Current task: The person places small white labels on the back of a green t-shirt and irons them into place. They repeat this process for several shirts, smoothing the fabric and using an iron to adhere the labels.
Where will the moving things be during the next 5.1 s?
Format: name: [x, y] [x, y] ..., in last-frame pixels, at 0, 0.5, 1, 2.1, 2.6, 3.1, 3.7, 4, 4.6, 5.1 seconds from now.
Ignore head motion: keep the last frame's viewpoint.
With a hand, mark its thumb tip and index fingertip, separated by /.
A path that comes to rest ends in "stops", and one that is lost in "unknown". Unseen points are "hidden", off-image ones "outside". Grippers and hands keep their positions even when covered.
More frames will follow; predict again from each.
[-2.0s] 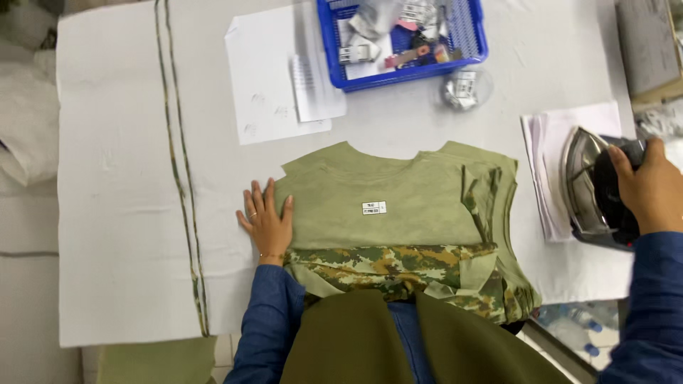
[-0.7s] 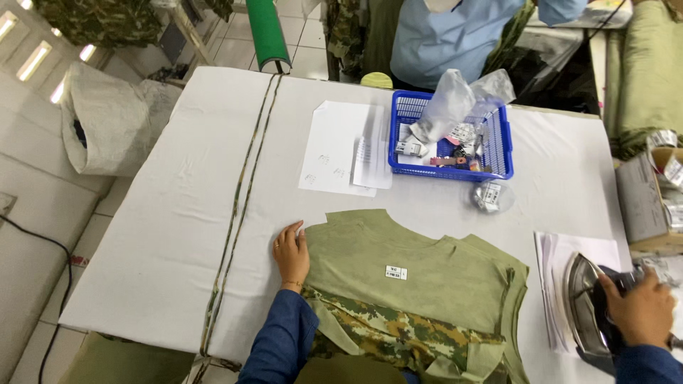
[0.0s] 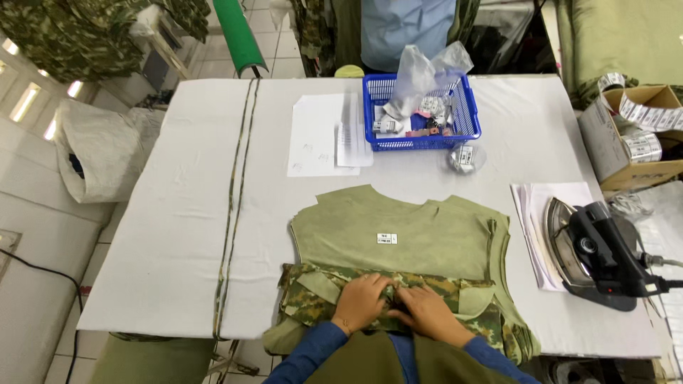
right hand: [392, 309]/[399, 295] [403, 293]/[414, 294] [404, 291]/[417, 292] [409, 304]/[422, 291] [414, 296]/[420, 293] [431, 294]/[426, 300] [435, 296]/[427, 298] [434, 295]/[428, 296] [421, 299]/[425, 296] [412, 305]/[418, 294]

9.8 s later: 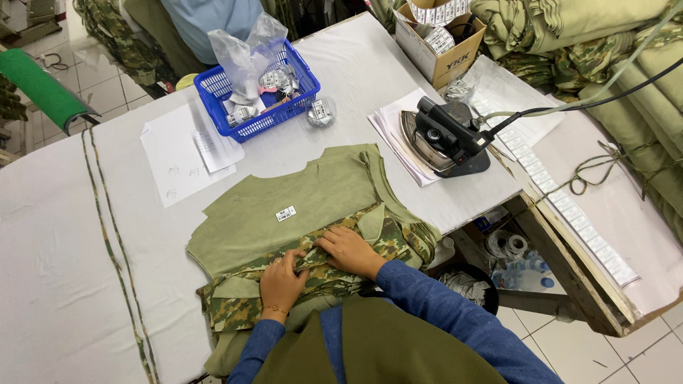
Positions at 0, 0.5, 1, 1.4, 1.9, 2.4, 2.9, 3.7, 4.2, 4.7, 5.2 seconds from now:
green and camouflage shirt panel: [302, 260] [302, 261] [303, 258] [305, 256] [290, 215] [292, 214] [291, 212] [298, 209] [292, 212] stops
left hand: [304, 269]/[299, 258] [303, 267]/[300, 258] [304, 270]/[303, 257] [270, 281]/[272, 274] [217, 225]/[210, 230] [226, 206]/[223, 215] [218, 209]/[209, 207] [303, 209]/[294, 188] [242, 223]/[216, 214] [297, 249]/[295, 242] [296, 243]/[291, 228]
right hand: [330, 260]/[320, 244] [330, 259]/[320, 244] [331, 259]/[320, 245] [348, 246]/[337, 233] [346, 177]/[346, 170] [330, 168]/[335, 165] [328, 163]/[333, 160] [335, 181]/[330, 167] [332, 183]/[335, 161] [339, 225]/[341, 217] [334, 223]/[335, 210]

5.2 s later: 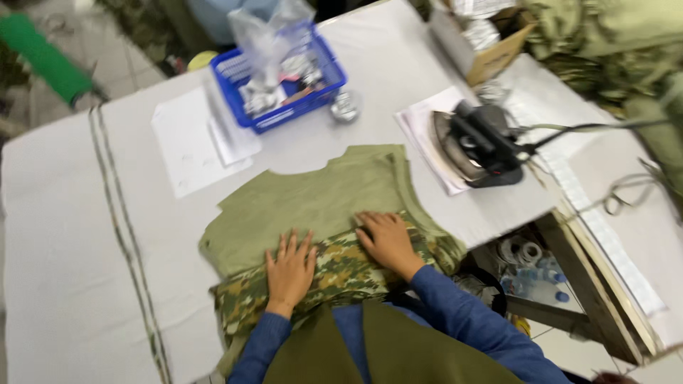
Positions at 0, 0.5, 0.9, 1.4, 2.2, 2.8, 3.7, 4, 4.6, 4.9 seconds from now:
black and steel steam iron: [477, 144] [477, 144] [477, 144] [477, 144] [477, 144] [477, 144] [470, 142] [459, 143] [312, 189] [461, 148]
small white label: hidden hidden hidden [349, 97] [308, 213] stops
left hand: [314, 251]/[310, 233] [271, 219]/[251, 202] [268, 216]/[246, 200] [255, 214]/[245, 205] [267, 218]/[236, 208] [295, 217]/[259, 199] [220, 233]/[194, 226] [218, 240]/[195, 229] [205, 244]/[191, 232] [205, 245]/[189, 232]
right hand: [356, 232]/[357, 218] [348, 137]/[351, 127] [345, 110]/[350, 99] [353, 105]/[351, 86] [319, 208]/[332, 196] [316, 209]/[330, 198] [457, 123]/[467, 106] [435, 127]/[446, 117] [285, 216]/[284, 196] [440, 121]/[460, 121]

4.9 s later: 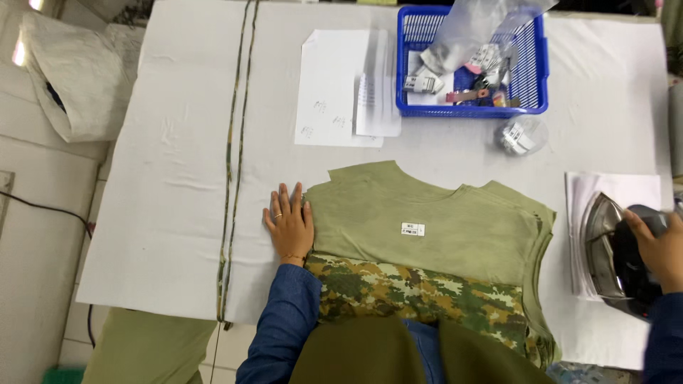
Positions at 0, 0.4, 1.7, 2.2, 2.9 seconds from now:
black and steel steam iron: [632, 254] [645, 259] stops
green and camouflage shirt panel: [414, 292] [408, 297] [412, 295] [418, 235] [423, 228]
left hand: [308, 205]/[299, 184] [368, 256]/[365, 257] [343, 299]/[340, 294] [347, 199]/[336, 202] [370, 204]/[366, 187]
right hand: [627, 211]/[651, 223] [411, 314]/[417, 301] [496, 314]/[493, 305] [496, 214]/[499, 205] [474, 203]/[484, 190]

